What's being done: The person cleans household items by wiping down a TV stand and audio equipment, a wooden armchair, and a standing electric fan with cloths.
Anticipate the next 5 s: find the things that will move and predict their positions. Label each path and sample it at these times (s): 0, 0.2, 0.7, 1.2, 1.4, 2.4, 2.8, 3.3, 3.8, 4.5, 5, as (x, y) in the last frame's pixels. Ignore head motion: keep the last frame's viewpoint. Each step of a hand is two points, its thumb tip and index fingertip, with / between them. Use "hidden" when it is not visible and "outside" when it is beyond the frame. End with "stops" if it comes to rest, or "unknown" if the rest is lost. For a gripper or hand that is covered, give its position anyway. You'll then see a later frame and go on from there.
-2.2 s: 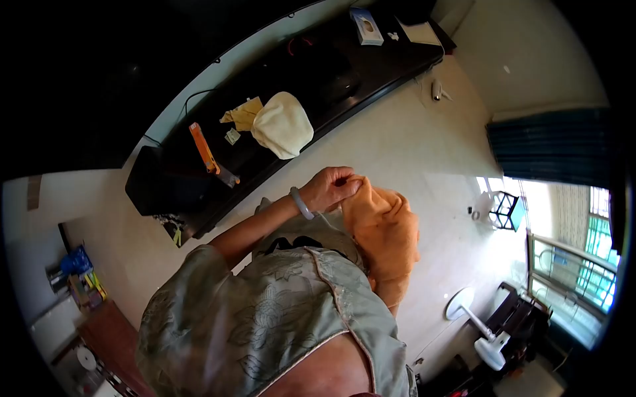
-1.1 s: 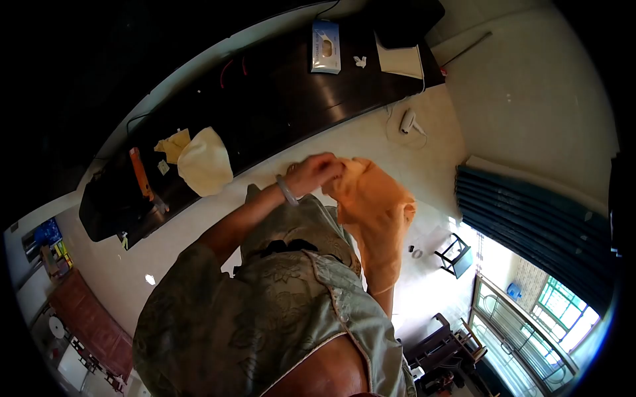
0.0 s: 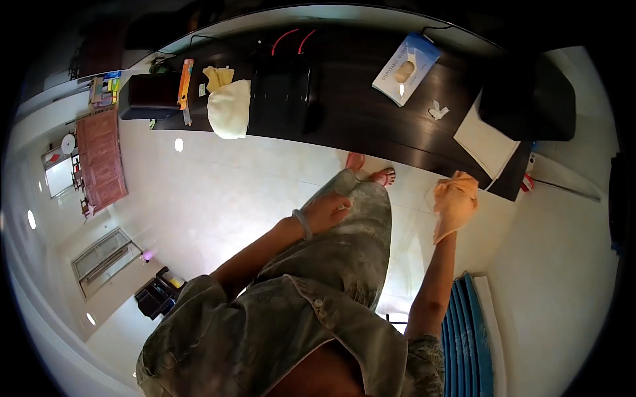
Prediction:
orange cleaning cloth: (456, 201) (458, 182) (352, 136) (407, 153) (428, 157) (445, 97) (429, 113) (426, 116) (385, 64) (411, 119) (444, 98)
blue and white disposable gloves box: (405, 69) (405, 69) (405, 69) (405, 69) (405, 69) (405, 69) (405, 69) (361, 106) (334, 137) (330, 146) (327, 139)
small crumpled white paper: (437, 110) (437, 110) (437, 110) (437, 110) (437, 110) (379, 61) hidden hidden hidden hidden hidden
left hand: (345, 211)/(347, 203) (339, 207)/(339, 200) (332, 202)/(332, 197) (351, 163)/(355, 152) (375, 139)/(379, 128) (384, 79)/(388, 66) (396, 77)/(383, 70) (351, 122)/(345, 115) (331, 158)/(328, 155) (326, 165)/(319, 159) (322, 159)/(317, 151)
right hand: (440, 185)/(451, 185) (446, 164)/(456, 166) (362, 140)/(365, 131) (418, 157)/(421, 150) (431, 159)/(438, 155) (454, 87)/(462, 81) (417, 105)/(425, 93) (424, 108)/(426, 98) (365, 51)/(371, 40) (396, 114)/(391, 104) (445, 92)/(457, 87)

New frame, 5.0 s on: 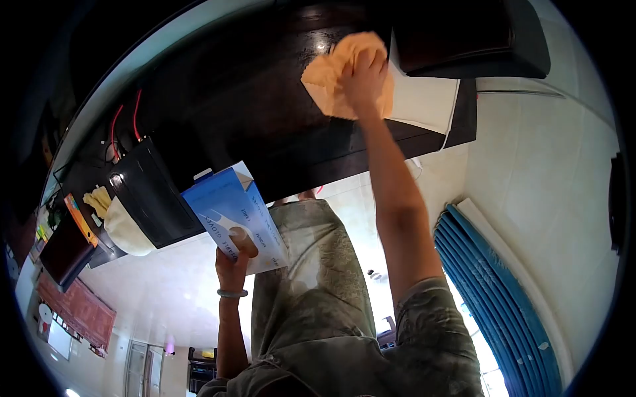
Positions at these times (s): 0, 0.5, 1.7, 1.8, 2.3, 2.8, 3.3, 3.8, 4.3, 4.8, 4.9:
orange cleaning cloth: (348, 75) (323, 171) (463, 124) (460, 140) (380, 199) (215, 130) (198, 128) (236, 209) (234, 208) (166, 245) (169, 241)
blue and white disposable gloves box: (235, 218) (240, 148) (293, 79) (301, 78) (320, 71) stops
left hand: (245, 250)/(233, 240) (251, 182)/(239, 168) (321, 95)/(296, 99) (322, 92)/(297, 92) (365, 112)/(341, 79) (253, 284)/(242, 276) (274, 291)/(269, 287) (260, 280)/(252, 276) (184, 276)/(171, 276) (130, 226)/(102, 219) (130, 224)/(104, 212)
right hand: (345, 66)/(360, 51) (315, 175)/(311, 162) (463, 127)/(467, 118) (464, 141)/(467, 135) (387, 205)/(384, 192) (217, 120)/(200, 101) (187, 126)/(168, 113) (241, 212)/(222, 207) (241, 220)/(229, 207) (177, 252)/(160, 245) (179, 247)/(163, 240)

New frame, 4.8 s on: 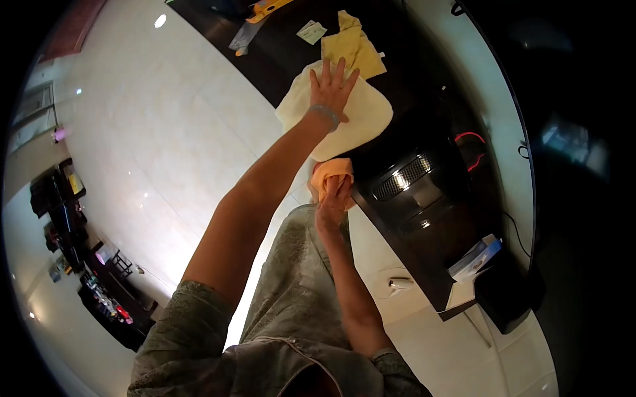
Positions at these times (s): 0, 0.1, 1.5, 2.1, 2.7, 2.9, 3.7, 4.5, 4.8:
orange cleaning cloth: (332, 179) (333, 177) (333, 122) (373, 87) (375, 25) (374, 62) (399, 72) (356, 13) (330, 20)
cream cloth bundle with yellow rag: (336, 111) (336, 110) (309, 66) (301, 70) (298, 78) (298, 78) (300, 78) (298, 75) (287, 87)
left hand: (346, 121)/(355, 72) (342, 115)/(354, 68) (302, 53)/(313, 30) (297, 57)/(301, 39) (297, 62)/(294, 44) (297, 62)/(295, 43) (297, 63)/(295, 44) (294, 61)/(294, 44) (282, 80)/(283, 61)
right hand: (326, 195)/(334, 174) (326, 191)/(334, 170) (326, 123)/(341, 111) (367, 77)/(385, 69) (377, 18)/(385, 11) (377, 60)/(392, 57) (403, 59)/(422, 61) (350, 7)/outside (312, 13)/(324, 3)

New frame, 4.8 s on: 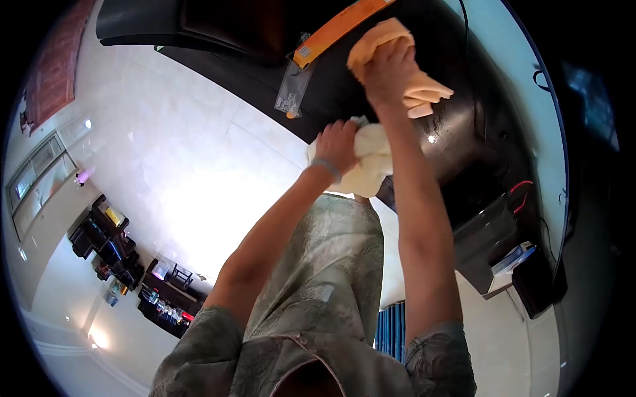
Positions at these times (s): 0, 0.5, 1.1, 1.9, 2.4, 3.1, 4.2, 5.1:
orange cleaning cloth: (396, 67) (379, 184) (449, 181) (418, 169) (415, 248) (508, 221) (393, 250) (288, 115)
cream cloth bundle with yellow rag: (360, 159) (301, 200) (364, 105) (377, 109) (367, 111) stops
left hand: (355, 154)/(350, 129) (298, 206)/(293, 187) (398, 102)/(400, 78) (426, 130)/(454, 104) (425, 187)/(452, 149) (423, 187)/(450, 146) (406, 215)/(413, 186) (198, 210)/(197, 201)
right hand: (371, 57)/(382, 41) (362, 183)/(366, 169) (461, 175)/(477, 177) (411, 154)/(424, 147) (412, 252)/(419, 250) (512, 211)/(518, 204) (397, 249)/(405, 239) (287, 124)/(288, 109)

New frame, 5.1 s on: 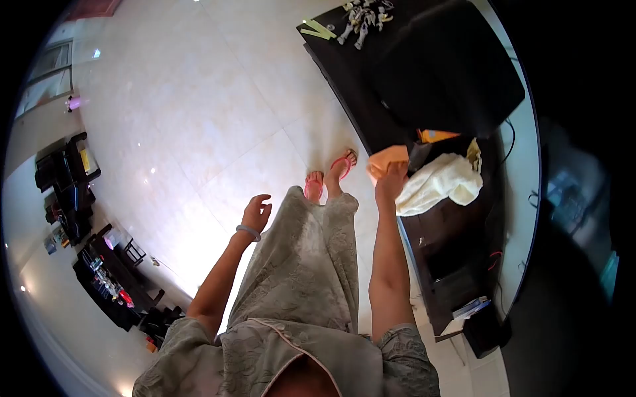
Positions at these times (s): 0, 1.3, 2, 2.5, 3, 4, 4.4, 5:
orange cleaning cloth: (388, 163) (377, 180) (275, 101) (224, 83) (257, 8) outside (373, 17) (393, 2)
white and purple robot figure: (363, 18) (363, 18) (363, 18) (363, 18) (369, 8) (326, 26) (318, 33) (317, 41)
left hand: (269, 205)/(268, 196) (231, 133)/(236, 125) (265, 103)/(265, 98) (227, 69)/(229, 75) outside/(261, 3) outside (364, 24)/(388, 23) (387, 4)/(404, 6)
right hand: (383, 168)/(390, 159) (370, 171)/(388, 173) (279, 98)/(283, 84) (305, 48)/(322, 41) (346, 10)/(389, 3) (306, 21)/(355, 30) (296, 28)/(345, 42) (294, 38)/(342, 49)

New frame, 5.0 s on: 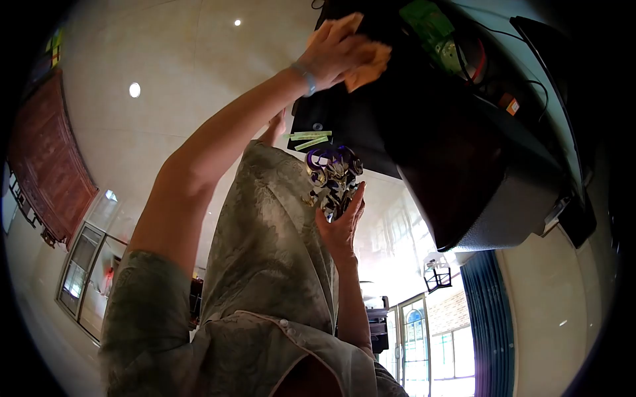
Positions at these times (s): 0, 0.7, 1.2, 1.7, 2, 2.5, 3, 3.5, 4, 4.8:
orange cleaning cloth: (354, 54) (300, 92) (278, 99) (270, 123) (277, 120) (318, 96) (314, 97) (306, 147) (335, 142) (340, 144)
white and purple robot figure: (333, 179) (367, 23) (366, 50) stops
light green paper strips: (310, 138) (310, 138) (310, 138) (299, 131) (307, 126) (350, 154) (334, 136) (350, 124) (323, 82) (351, 101)
left hand: (350, 62)/(370, 50) (298, 101)/(311, 86) (271, 113)/(274, 89) (265, 136)/(264, 114) (274, 134)/(272, 112) (319, 111)/(328, 88) (314, 111)/(323, 87) (312, 160)/(321, 149) (335, 147)/(348, 141) (335, 148)/(353, 143)
right hand: (321, 210)/(365, 185) (347, 55)/(401, 30) (319, 104)/(325, 82) (313, 140)/(311, 136) (317, 143)/(316, 141) (349, 165)/(355, 158) (339, 148)/(343, 141) (351, 137)/(356, 131) (334, 94)/(331, 81) (339, 224)/(345, 217)

